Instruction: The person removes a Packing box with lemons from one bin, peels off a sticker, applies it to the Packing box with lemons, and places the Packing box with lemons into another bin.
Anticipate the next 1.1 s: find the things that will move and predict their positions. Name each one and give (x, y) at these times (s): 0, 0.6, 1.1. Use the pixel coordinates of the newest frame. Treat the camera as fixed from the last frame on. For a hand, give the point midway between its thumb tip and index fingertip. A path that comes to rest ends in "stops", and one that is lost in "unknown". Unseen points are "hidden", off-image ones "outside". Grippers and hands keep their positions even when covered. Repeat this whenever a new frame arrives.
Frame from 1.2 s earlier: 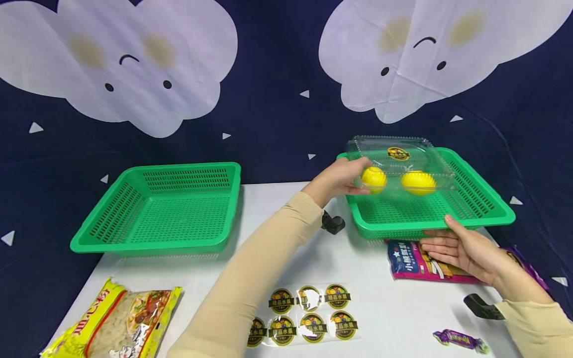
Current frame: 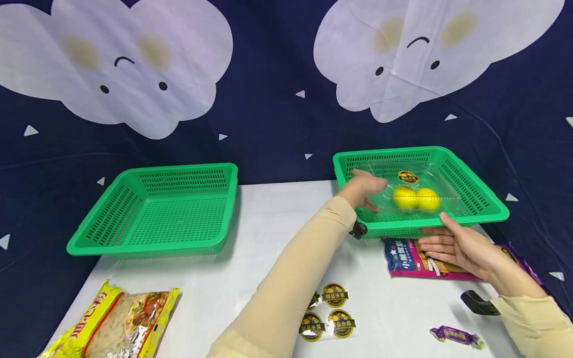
left hand: (370, 176) (377, 180) (384, 175)

